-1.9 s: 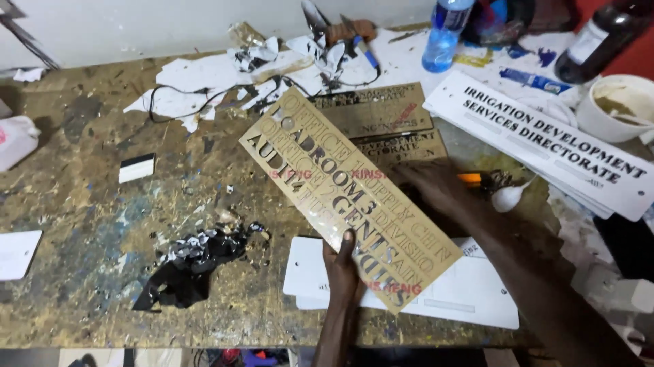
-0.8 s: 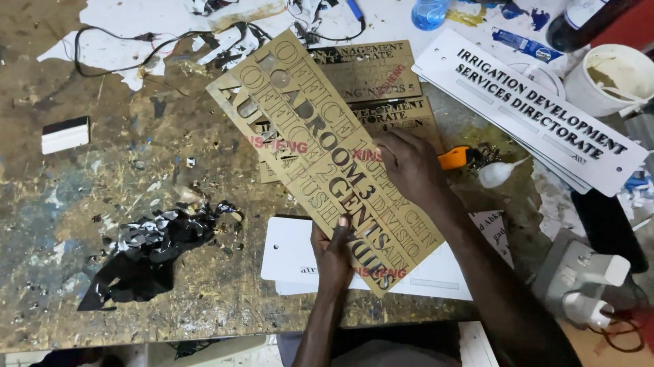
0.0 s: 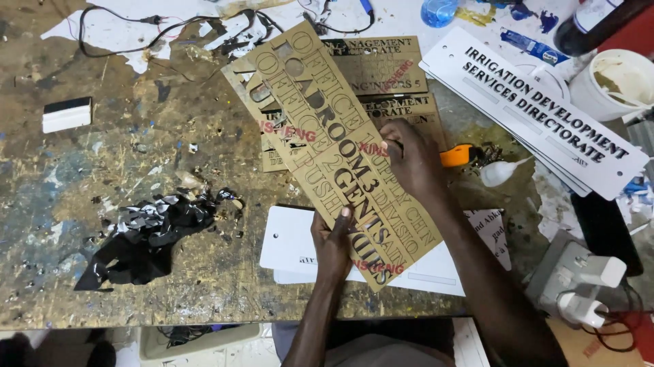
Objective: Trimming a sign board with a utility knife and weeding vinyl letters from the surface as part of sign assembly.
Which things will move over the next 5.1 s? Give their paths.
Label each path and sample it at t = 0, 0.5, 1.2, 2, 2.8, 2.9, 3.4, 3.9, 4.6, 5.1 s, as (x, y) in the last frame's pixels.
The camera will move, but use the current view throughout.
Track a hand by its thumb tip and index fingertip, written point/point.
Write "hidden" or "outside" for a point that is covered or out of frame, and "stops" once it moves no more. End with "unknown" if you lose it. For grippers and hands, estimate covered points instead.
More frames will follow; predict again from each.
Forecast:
tan sheet with cut-out letters: (334, 158) (334, 158) (340, 164) (334, 162) (325, 163) (324, 163) (322, 163) (297, 158) (285, 138) (275, 148)
strip of clear tape: hidden hidden hidden hidden hidden hidden (367, 147) (375, 166) (363, 177) (367, 182)
left hand: (355, 208)/(350, 195) (353, 208)/(348, 195) (354, 209)/(350, 193) (351, 208)/(343, 188) (345, 204)/(333, 188) (344, 205)/(334, 189) (341, 204)/(324, 183) (314, 170)/(279, 184) (328, 188)/(297, 181) (306, 186)/(275, 192)
right hand: (386, 145)/(381, 132) (385, 142)/(377, 139) (384, 147)/(376, 142) (386, 155)/(377, 151) (371, 146)/(370, 130) (371, 144)/(365, 139) (381, 160)/(366, 154) (395, 178)/(386, 180) (377, 202)/(363, 201) (388, 212)/(380, 209)

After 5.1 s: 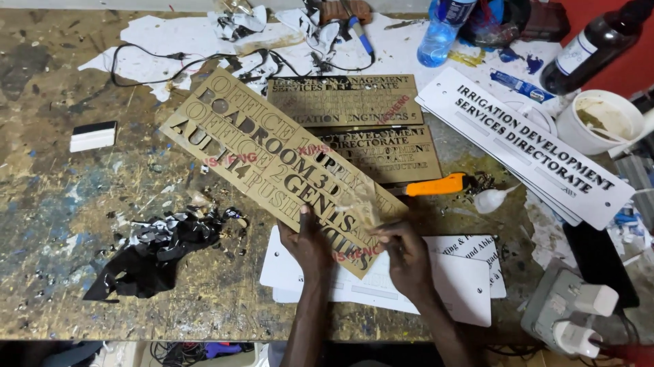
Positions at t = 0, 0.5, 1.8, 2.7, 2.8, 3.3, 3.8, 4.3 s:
strip of clear tape: (365, 206) (386, 219) (428, 221) (438, 221) (438, 221) (442, 224) (407, 221) (395, 218)
left hand: (308, 207)/(278, 213) (310, 206)/(284, 211) (298, 202)/(281, 195) (291, 200)/(273, 207) (290, 198)/(267, 217) (292, 200)/(262, 214) (279, 198)/(260, 201) (277, 205)/(262, 201)
right hand: (383, 235)/(376, 232) (432, 239)/(428, 236) (495, 229)/(502, 232) (505, 227)/(524, 230) (510, 224)/(526, 228) (514, 244)/(531, 247) (453, 221)/(461, 192) (385, 231)/(385, 212)

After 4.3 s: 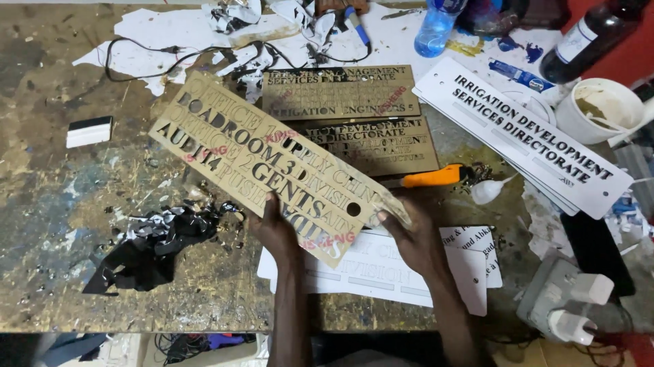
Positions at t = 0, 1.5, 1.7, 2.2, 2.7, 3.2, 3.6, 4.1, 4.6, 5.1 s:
tan sheet with cut-out letters: (267, 165) (304, 163) (312, 147) (340, 158) (333, 170) (327, 159) (318, 152) (320, 157) (309, 180) (325, 205)
strip of clear tape: (391, 208) (189, 179) (149, 167) stops
left hand: (272, 197)/(258, 194) (311, 188)/(306, 182) (320, 187)/(312, 179) (340, 200)/(335, 189) (333, 205)/(328, 200) (337, 212)/(331, 200) (332, 214)/(325, 198) (335, 214)/(325, 196) (325, 222)/(312, 207) (350, 264)/(359, 265)
right hand: (380, 220)/(381, 202) (336, 202)/(328, 179) (401, 204)/(401, 182) (395, 225)/(389, 215) (404, 240)/(394, 222) (404, 247)/(394, 225) (401, 247)/(394, 219) (404, 247)/(395, 217) (428, 220)/(422, 201) (447, 209)/(437, 192)

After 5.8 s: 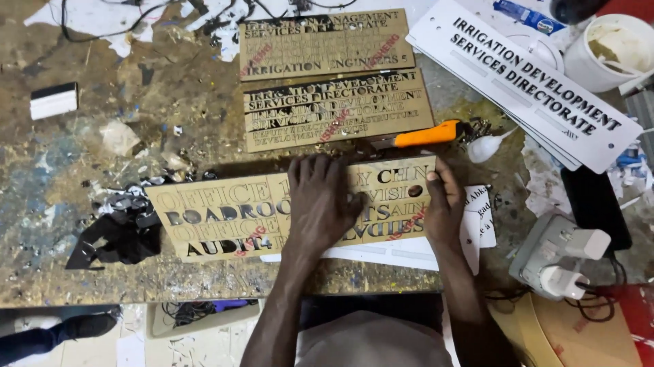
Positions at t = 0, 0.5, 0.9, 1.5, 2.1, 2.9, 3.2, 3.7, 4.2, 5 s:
tan sheet with cut-out letters: (294, 207) (289, 208) (287, 211) (291, 210) (302, 212) (291, 206) (289, 206) (292, 207) (309, 213) (310, 216)
left hand: (358, 200)/(347, 168) (353, 198)/(343, 168) (355, 200)/(346, 167) (358, 199)/(349, 166) (360, 202)/(355, 171) (366, 196)/(357, 165) (365, 197)/(355, 165) (365, 195)/(355, 165) (384, 202)/(370, 168) (393, 211)/(381, 181)
right hand: (430, 176)/(427, 153) (402, 191)/(413, 160) (406, 199)/(417, 167) (408, 199)/(414, 162) (434, 188)/(415, 186) (413, 201)/(433, 152) (404, 202)/(432, 151) (408, 196)/(431, 154) (411, 202)/(420, 165) (408, 214)/(420, 175)

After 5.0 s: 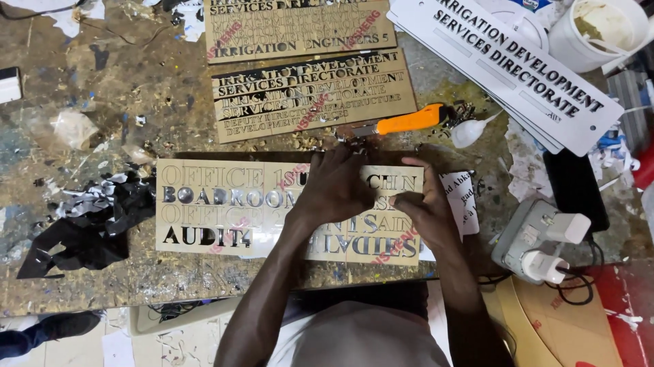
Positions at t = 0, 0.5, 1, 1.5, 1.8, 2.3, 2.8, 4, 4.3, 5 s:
tan sheet with cut-out letters: (289, 210) (287, 209) (287, 208) (285, 208) (286, 207) (286, 211) (282, 211) (283, 217) (280, 221) (278, 222)
left hand: (376, 203)/(363, 171) (371, 195)/(366, 168) (354, 200)/(358, 159) (361, 190)/(355, 166) (356, 187)/(356, 159) (361, 189)/(357, 161) (356, 193)/(356, 165) (376, 191)/(377, 178) (377, 195)/(376, 182) (374, 197)/(374, 182)
right hand: (392, 204)/(403, 163) (390, 202)/(401, 162) (389, 197)/(403, 156) (390, 201)/(403, 160) (393, 192)/(419, 147) (375, 200)/(362, 199) (383, 215)/(365, 199) (394, 191)/(393, 174) (391, 192)/(391, 174) (394, 197)/(382, 168)

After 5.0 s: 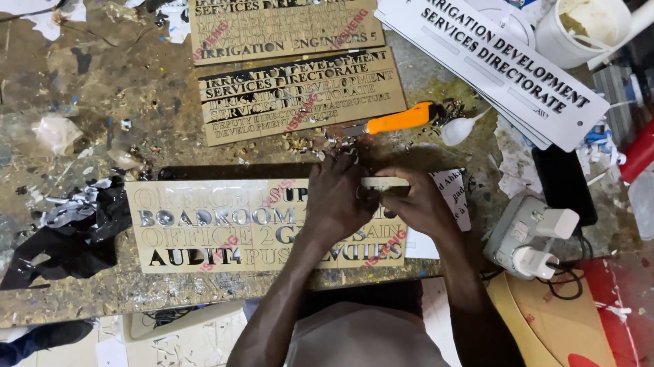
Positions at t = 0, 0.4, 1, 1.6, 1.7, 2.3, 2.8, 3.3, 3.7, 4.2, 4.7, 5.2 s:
left hand: (365, 198)/(365, 182) (374, 202)/(369, 183) (372, 198)/(369, 182) (374, 209)/(368, 184) (376, 209)/(369, 184) (379, 208)/(368, 192) (391, 214)/(369, 193) (393, 210)/(370, 194) (391, 207)/(373, 195) (388, 205)/(374, 193) (386, 201)/(372, 187) (387, 200)/(372, 185)
right hand: (385, 197)/(372, 168) (380, 201)/(372, 178) (388, 195)/(367, 174) (385, 202)/(373, 183) (385, 206)/(371, 185) (395, 203)/(381, 186) (411, 201)/(399, 173) (411, 204)/(398, 175) (404, 204)/(395, 176) (406, 200)/(393, 178) (402, 208)/(390, 182) (402, 206)/(385, 178)

